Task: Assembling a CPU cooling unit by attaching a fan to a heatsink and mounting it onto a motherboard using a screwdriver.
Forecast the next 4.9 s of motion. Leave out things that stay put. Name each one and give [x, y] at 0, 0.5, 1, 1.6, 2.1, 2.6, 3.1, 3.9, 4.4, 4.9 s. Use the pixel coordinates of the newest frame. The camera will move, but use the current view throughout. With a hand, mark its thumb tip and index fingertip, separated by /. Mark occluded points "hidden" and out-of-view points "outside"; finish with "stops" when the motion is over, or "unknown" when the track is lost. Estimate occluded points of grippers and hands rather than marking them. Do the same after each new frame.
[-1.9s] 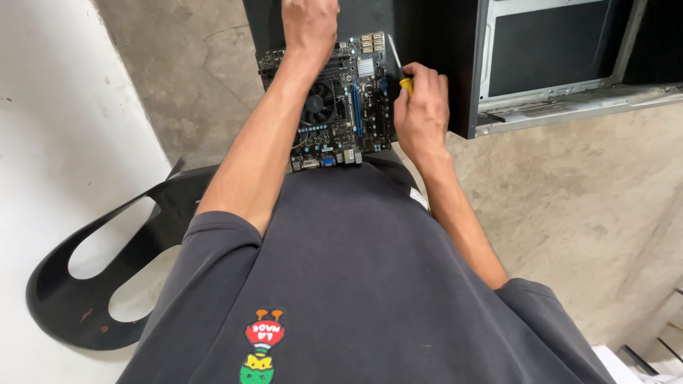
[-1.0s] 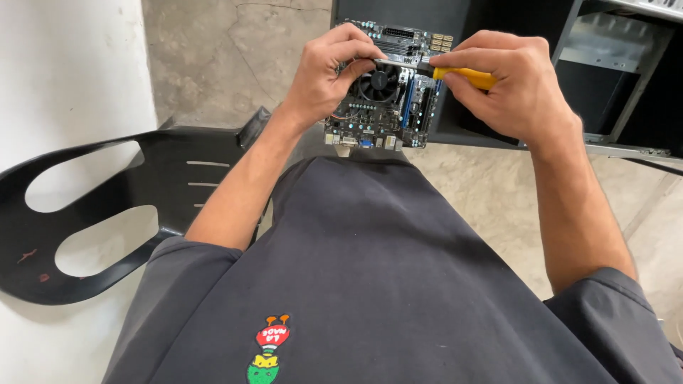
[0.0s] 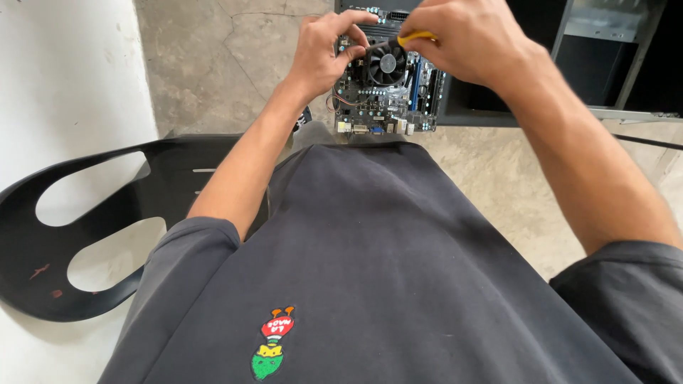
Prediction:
left hand: [365, 49]/[376, 19] [362, 45]/[367, 18] [355, 50]/[364, 27] [367, 45]/[360, 45] [378, 53]/[353, 44] [367, 46]/[363, 47] [365, 38]/[379, 37] [364, 46]/[360, 48] [388, 57]/[393, 25] [368, 47]/[366, 41]
right hand: [408, 43]/[406, 35] [379, 39]/[395, 40] [374, 42]/[389, 40] [381, 33]/[373, 24] [374, 49]/[374, 39] [366, 32]/[366, 13] [374, 33]/[383, 45] [376, 39]/[372, 21] [383, 42]/[387, 42] [371, 30]/[372, 27]

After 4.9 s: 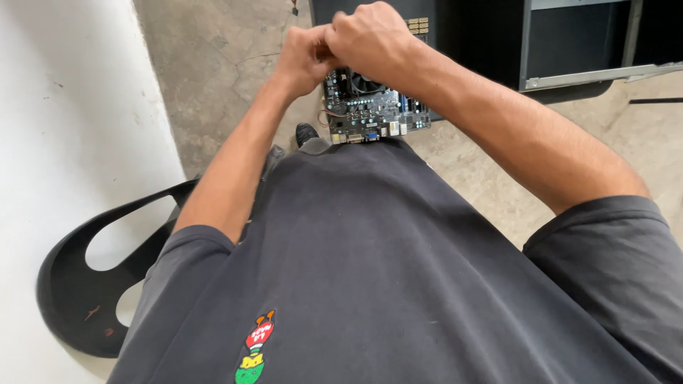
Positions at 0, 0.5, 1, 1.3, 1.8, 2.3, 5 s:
left hand: [345, 60]/[341, 55] [358, 57]/[361, 19] [347, 62]/[348, 50] [350, 60]/[356, 19] [353, 54]/[353, 39] [352, 60]/[343, 59] unknown
right hand: [344, 44]/[345, 42] [358, 49]/[364, 47] [353, 45]/[355, 42] [350, 46]/[348, 40] [354, 46]/[364, 51] [356, 48]/[358, 49] [595, 32]/[599, 22]

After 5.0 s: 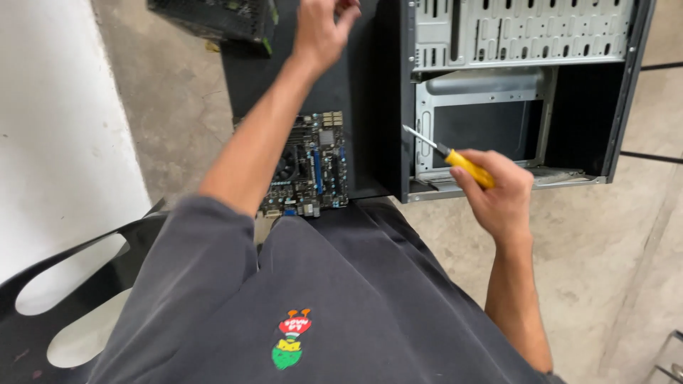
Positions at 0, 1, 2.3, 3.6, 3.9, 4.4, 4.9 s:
yellow-handled screwdriver: [457, 160] [285, 219] [262, 175] [261, 172] [258, 172] [254, 172] [252, 175]
right hand: [453, 166]/[458, 156] [288, 225]/[284, 208] [265, 178]/[280, 173] [260, 177]/[277, 167] [257, 176]/[274, 167] [263, 164]/[269, 164] [251, 172]/[245, 170]

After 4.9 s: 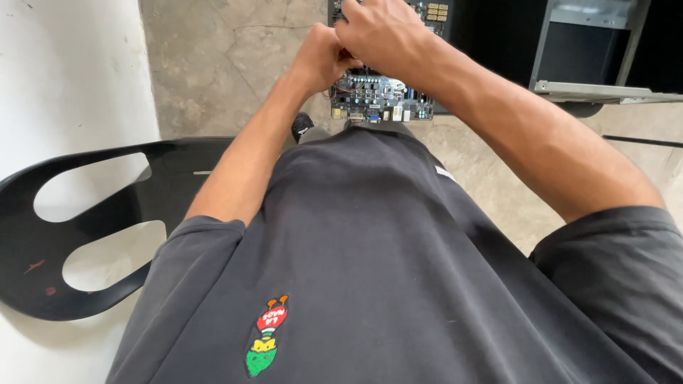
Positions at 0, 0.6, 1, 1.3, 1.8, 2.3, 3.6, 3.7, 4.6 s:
left hand: [364, 60]/[343, 65] [359, 59]/[346, 59] [372, 60]/[363, 58] [367, 55]/[361, 50] [360, 51]/[354, 54] [366, 62]/[360, 56] [363, 67]/[364, 56] [363, 62]/[364, 49] [361, 77]/[377, 18]
right hand: [363, 40]/[360, 33] [363, 42]/[372, 36] [378, 50]/[379, 50] [377, 35]/[379, 37] [353, 43]/[375, 39] [379, 45]/[381, 48] [364, 52]/[378, 53] [354, 56]/[384, 55] [363, 60]/[378, 52]

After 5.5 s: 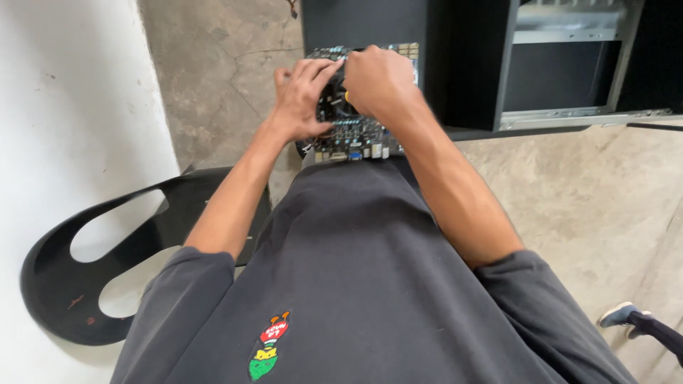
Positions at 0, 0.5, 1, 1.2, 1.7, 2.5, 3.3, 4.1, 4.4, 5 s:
yellow-handled screwdriver: [348, 96] [573, 91] [590, 82] [632, 12] [549, 7] [519, 59] [482, 68] [480, 72] [444, 75] [411, 84]
small metal screw: hidden hidden hidden outside outside [435, 51] [412, 62] [412, 71] [398, 74] hidden
left hand: [333, 121]/[336, 62] outside unknown
right hand: [360, 83]/[362, 81] [595, 89]/[576, 103] [612, 84]/[603, 83] [641, 21]/[651, 8] [547, 2]/outside [510, 57]/[526, 40] [481, 62]/[489, 59] [476, 70]/[485, 58] [437, 73]/[448, 69] [402, 83]/[416, 85]

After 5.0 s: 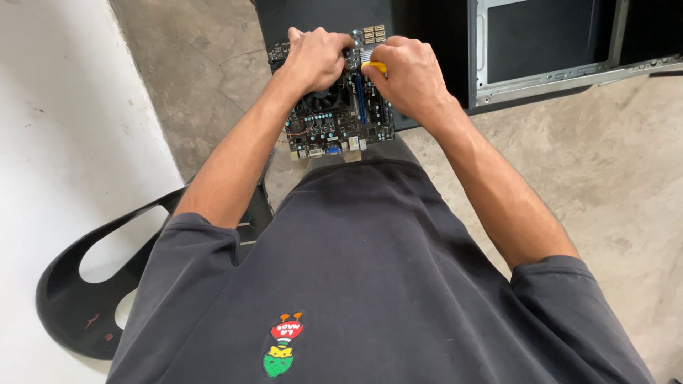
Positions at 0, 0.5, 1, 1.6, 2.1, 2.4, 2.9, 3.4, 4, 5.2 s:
yellow-handled screwdriver: [372, 66] [361, 64] [355, 61] [347, 59] [352, 60] hidden hidden hidden hidden hidden
left hand: [337, 51]/[352, 45] [343, 76]/[358, 57] [338, 70]/[337, 72] [348, 110]/[350, 46] [348, 100]/[344, 41] [349, 100]/[341, 40] [348, 103]/[338, 38] [348, 104]/[334, 72] [349, 106]/[334, 80] [343, 108]/[331, 73]
right hand: [363, 66]/[378, 65] [353, 64]/[371, 61] [335, 61]/[360, 57] [352, 44]/[361, 47] [348, 49]/[368, 47] [350, 60]/[368, 58] [347, 49]/[356, 50] [353, 67]/[346, 58] [352, 74]/[341, 57] [352, 61]/[351, 61]

